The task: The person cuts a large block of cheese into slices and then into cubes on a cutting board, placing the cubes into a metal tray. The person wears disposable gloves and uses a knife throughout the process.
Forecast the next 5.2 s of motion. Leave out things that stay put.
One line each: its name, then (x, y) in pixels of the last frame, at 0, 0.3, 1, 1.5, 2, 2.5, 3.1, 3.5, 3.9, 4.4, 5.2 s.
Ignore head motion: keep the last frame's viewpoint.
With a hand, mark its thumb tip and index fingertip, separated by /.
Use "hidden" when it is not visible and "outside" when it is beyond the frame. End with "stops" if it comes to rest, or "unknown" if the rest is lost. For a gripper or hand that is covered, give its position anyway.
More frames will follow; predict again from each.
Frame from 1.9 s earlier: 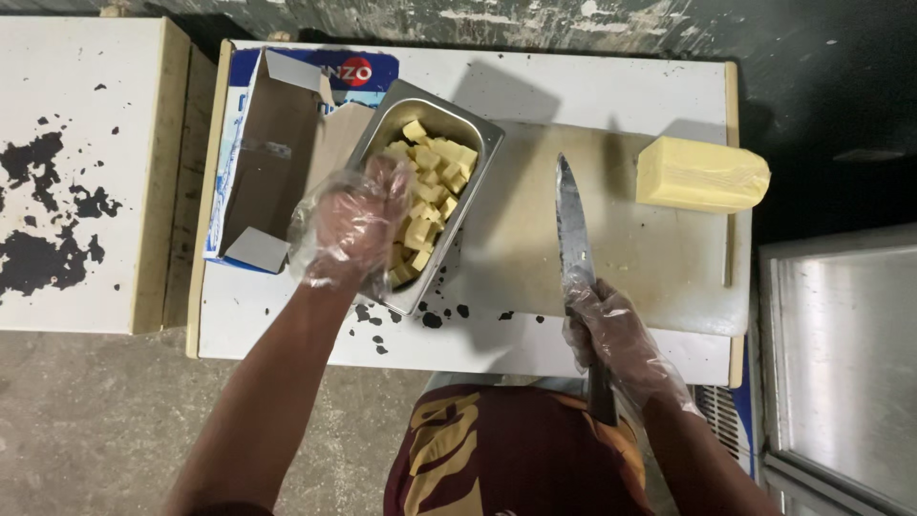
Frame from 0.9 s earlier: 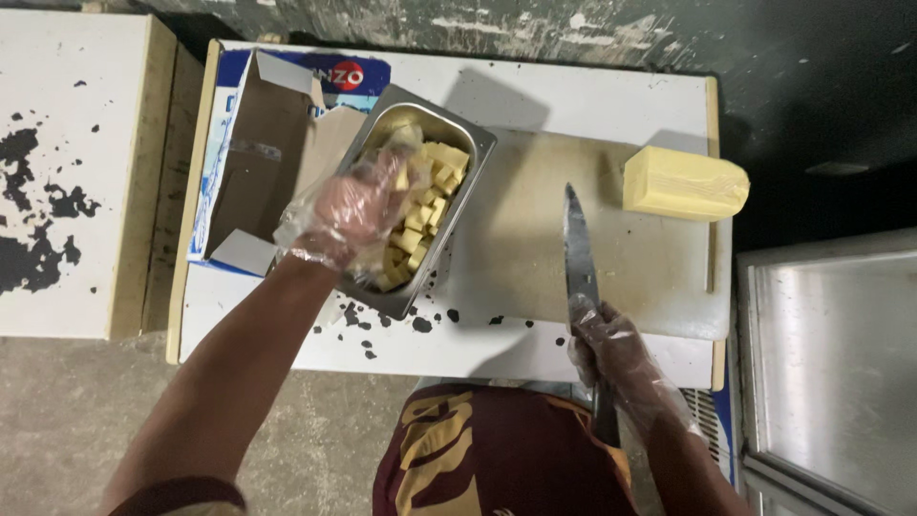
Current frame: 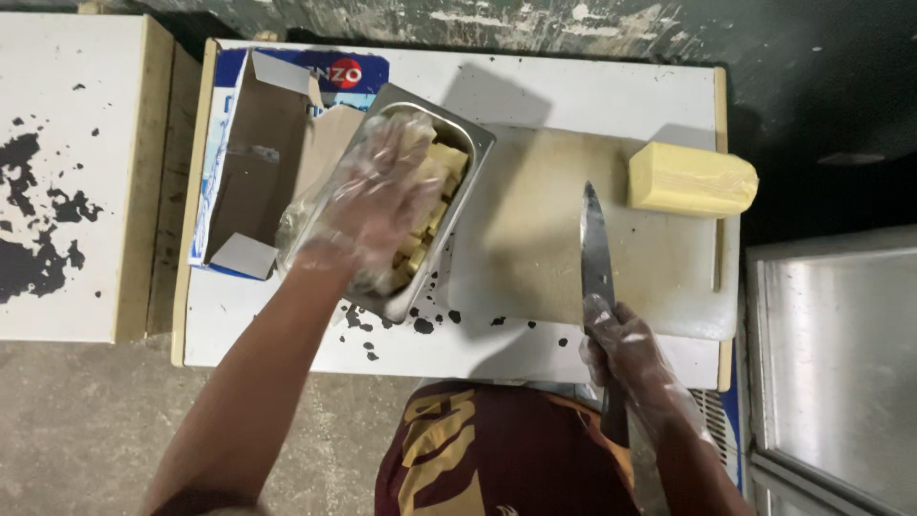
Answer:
large steel knife: (598, 294) (596, 299) (602, 313) (599, 312) (601, 315) (596, 310) (611, 325) (612, 324) (605, 322) (616, 337) (627, 342)
pile of cheese cubes: (424, 201) (403, 194) (407, 208) (404, 207) (403, 207) (405, 206) (396, 248) (394, 232) (398, 254) (400, 247) (397, 246)
left hand: (433, 178)/(428, 120) (369, 240)/(376, 210) (364, 247)/(356, 226) (389, 250)/(362, 225) (381, 245)/(347, 243) (398, 248)/(405, 185) (435, 169)/(424, 171) (400, 170)/(393, 169) (426, 180)/(412, 168) (420, 182)/(410, 177) (434, 209)/(461, 153)
right hand: (591, 305)/(590, 327) (589, 304)/(590, 332) (591, 323)/(592, 345) (588, 323)/(590, 344) (588, 327)/(592, 353) (582, 321)/(587, 346) (599, 343)/(598, 355) (599, 341)/(600, 359) (597, 339)/(593, 354) (602, 353)/(602, 363) (620, 362)/(616, 374)

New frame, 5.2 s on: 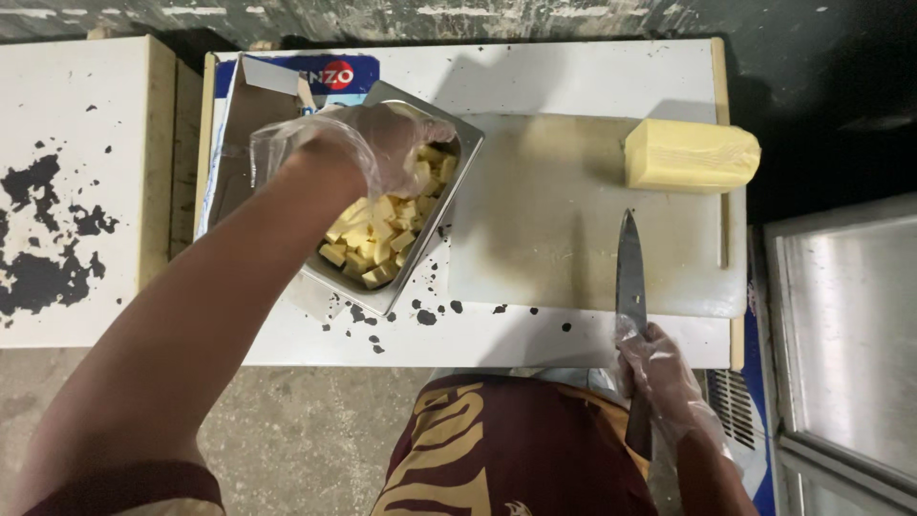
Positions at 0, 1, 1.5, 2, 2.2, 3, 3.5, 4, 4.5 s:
large steel knife: (630, 310) (628, 292) (614, 283) (618, 286) (630, 277) (720, 320) (771, 344) (742, 319) (644, 339)
large yellow cheese block: (691, 156) (691, 156) (691, 156) (691, 156) (691, 156) (659, 182) (642, 196) (599, 234) (585, 243)
clear plastic cheese wrapper: (699, 156) (699, 156) (699, 156) (699, 156) (699, 156) (666, 182) (648, 196) (606, 230) (589, 234)
pile of cheese cubes: (387, 219) (389, 209) (391, 183) (322, 181) stops
left hand: (422, 180)/(447, 124) (406, 134)/(394, 144) (429, 189)/(440, 140) (337, 264)/(340, 208) (326, 271)/(354, 226) (427, 310)/(412, 247) (627, 232)/(648, 154) (604, 266)/(575, 201) (544, 257)/(556, 244)
right hand: (624, 330)/(620, 343) (615, 307)/(614, 324) (604, 301)/(608, 314) (605, 301)/(608, 321) (620, 301)/(620, 308) unknown

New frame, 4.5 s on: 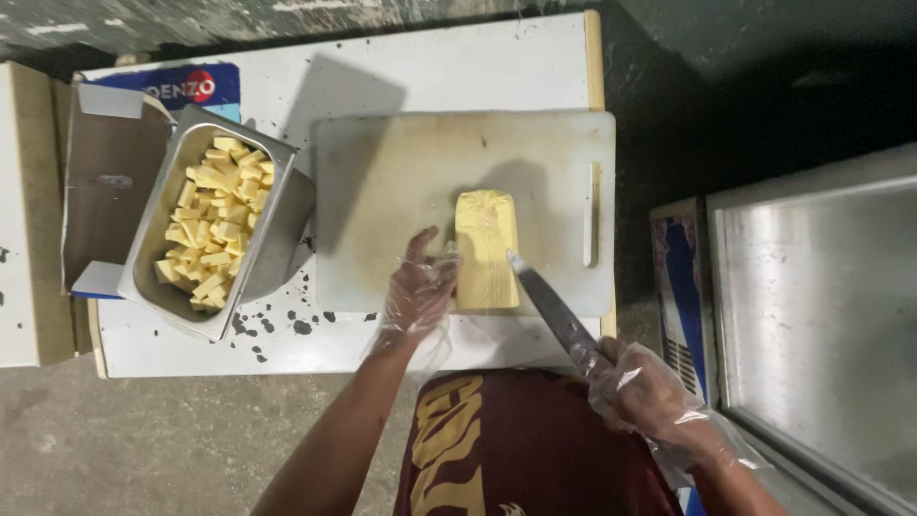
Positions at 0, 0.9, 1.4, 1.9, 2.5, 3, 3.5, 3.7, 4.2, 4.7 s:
large steel knife: (575, 338) (541, 346) (537, 343) (534, 326) (525, 336) (588, 334) (538, 268) (534, 242) (513, 212) (437, 228)
large yellow cheese block: (487, 249) (484, 248) (483, 247) (486, 250) (484, 261) (485, 241) (472, 225) (471, 226) (490, 259) (462, 250)
clear plastic cheese wrapper: (487, 241) (482, 241) (482, 240) (481, 243) (479, 252) (485, 246) (478, 238) (476, 240) (479, 256) (456, 251)
left hand: (457, 265)/(458, 254) (464, 265)/(451, 230) (463, 267)/(451, 231) (458, 255)/(451, 220) (482, 233)/(455, 247) (509, 291)/(493, 305) (498, 283)/(487, 294) (480, 282)/(476, 287) (477, 275)/(468, 274) (456, 276)/(456, 267)
right hand: (598, 369)/(592, 378) (588, 372)/(566, 374) (586, 372)/(573, 372) (573, 339)/(578, 336) (579, 371)/(594, 388) (626, 360)/(631, 333) (559, 300)/(565, 288) (547, 298)/(557, 281) (554, 241)/(553, 204) (464, 299)/(485, 225)

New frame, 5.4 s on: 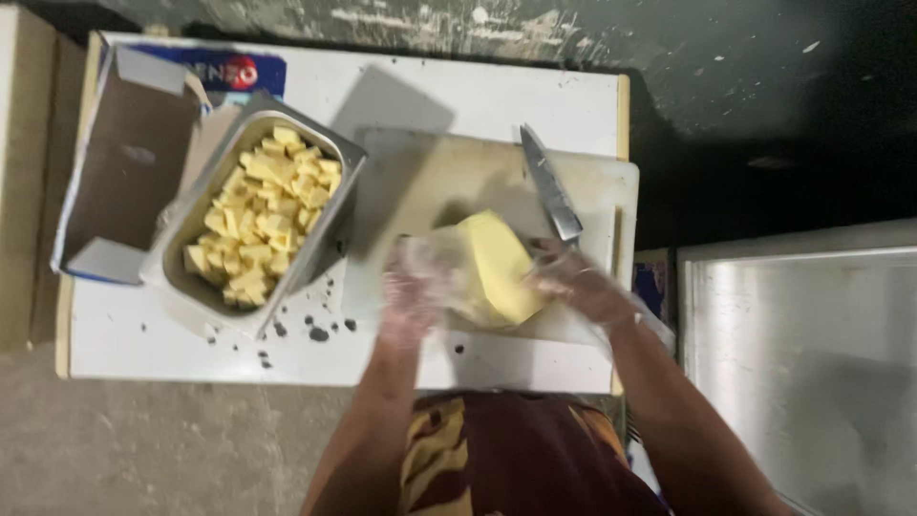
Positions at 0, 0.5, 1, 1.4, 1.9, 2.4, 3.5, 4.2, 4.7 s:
large yellow cheese block: (500, 267) (508, 244) (509, 226) (513, 249) (556, 293) (537, 300) (509, 229) (519, 220) (519, 220)
clear plastic cheese wrapper: (450, 268) (428, 240) (525, 232) (499, 225) (483, 196) (441, 191) (186, 170) stops
left hand: (426, 243)/(433, 243) (344, 201)/(361, 196) (509, 225)/(468, 187) (475, 225)/(471, 223) (414, 173)/(428, 161) (406, 204)/(441, 177) (186, 150)/(125, 97) (521, 201)/(527, 200) (506, 226)/(510, 211)
right hand: (529, 280)/(528, 249) (499, 279)/(543, 209) (522, 257)/(534, 224) (512, 265)/(536, 215) (594, 307)/(566, 281) (581, 312)/(557, 300) (521, 266)/(524, 212) (546, 227)/(510, 226) (540, 264)/(501, 253)

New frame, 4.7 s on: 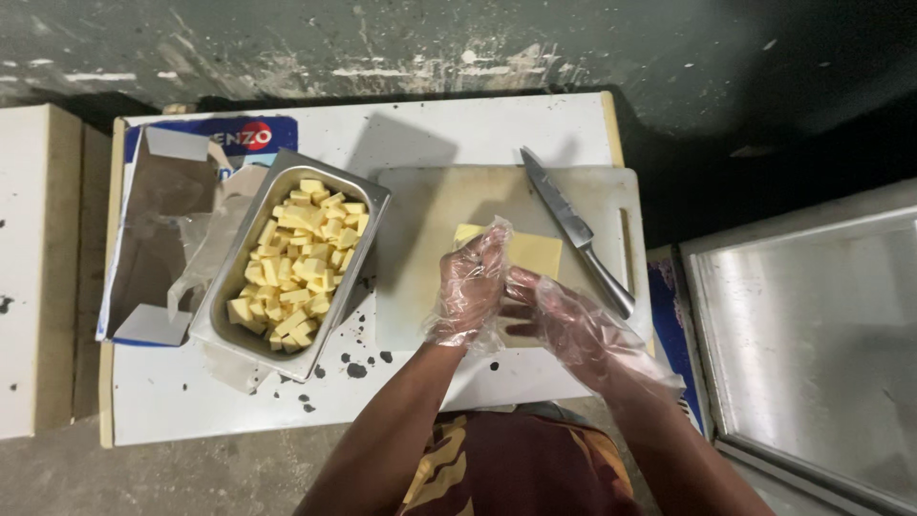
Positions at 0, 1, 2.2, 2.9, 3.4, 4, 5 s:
large steel knife: (575, 229) (584, 282) (551, 291) (557, 279) (551, 297) (538, 292) (543, 292)
large yellow cheese block: (516, 254) (501, 288) (484, 317) stops
left hand: (506, 255)/(508, 240) (513, 322)/(477, 258) (515, 207)/(528, 180) (533, 206)/(538, 167) (541, 284)/(545, 240) (512, 199)/(521, 180) (514, 216)/(522, 187)
right hand: (545, 288)/(506, 282) (591, 313)/(594, 312) (586, 339)/(585, 317) (570, 316)/(564, 293) (569, 320)/(582, 308) (556, 333)/(567, 324) (576, 352)/(566, 333)

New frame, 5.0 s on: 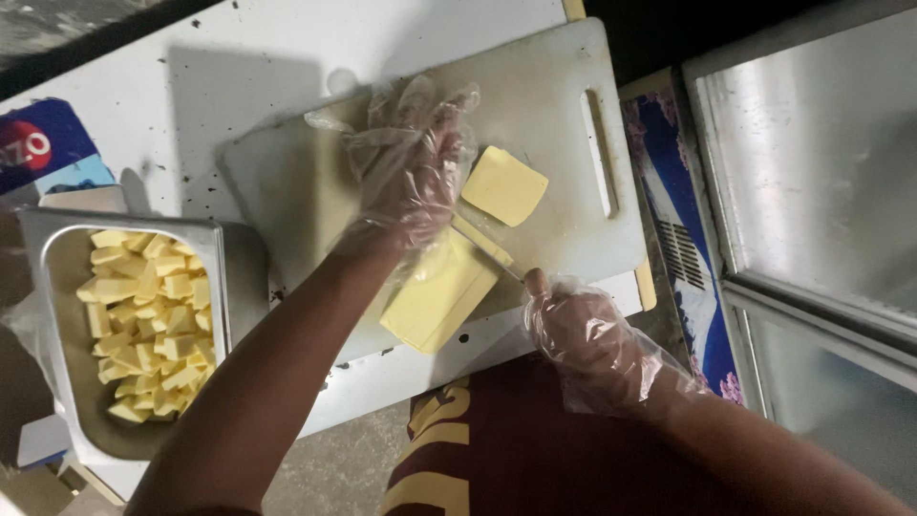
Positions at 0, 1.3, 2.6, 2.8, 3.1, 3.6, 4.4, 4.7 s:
large steel knife: (502, 265) (510, 241) (496, 254) (501, 261) (497, 256) (513, 219) (493, 276) (491, 274)
square cheese slice: hidden (482, 225) (512, 179) (512, 179) (512, 179) (512, 179) hidden hidden
square cheese slice: hidden hidden hidden hidden hidden (497, 227) (514, 183) (514, 183)
left hand: (449, 144)/(449, 95) (505, 178)/(479, 98) (440, 144)/(432, 83) (442, 147)/(436, 86) (454, 154)/(440, 92) (524, 192)/(495, 111) (458, 161)/(439, 117) (446, 171)/(437, 114)
right hand: (560, 310)/(545, 285) (546, 255)/(547, 248) (548, 282)/(537, 255) (541, 287)/(536, 258) (538, 272)/(532, 256) (538, 240)/(543, 233) (531, 317)/(543, 333) (530, 315)/(523, 285)

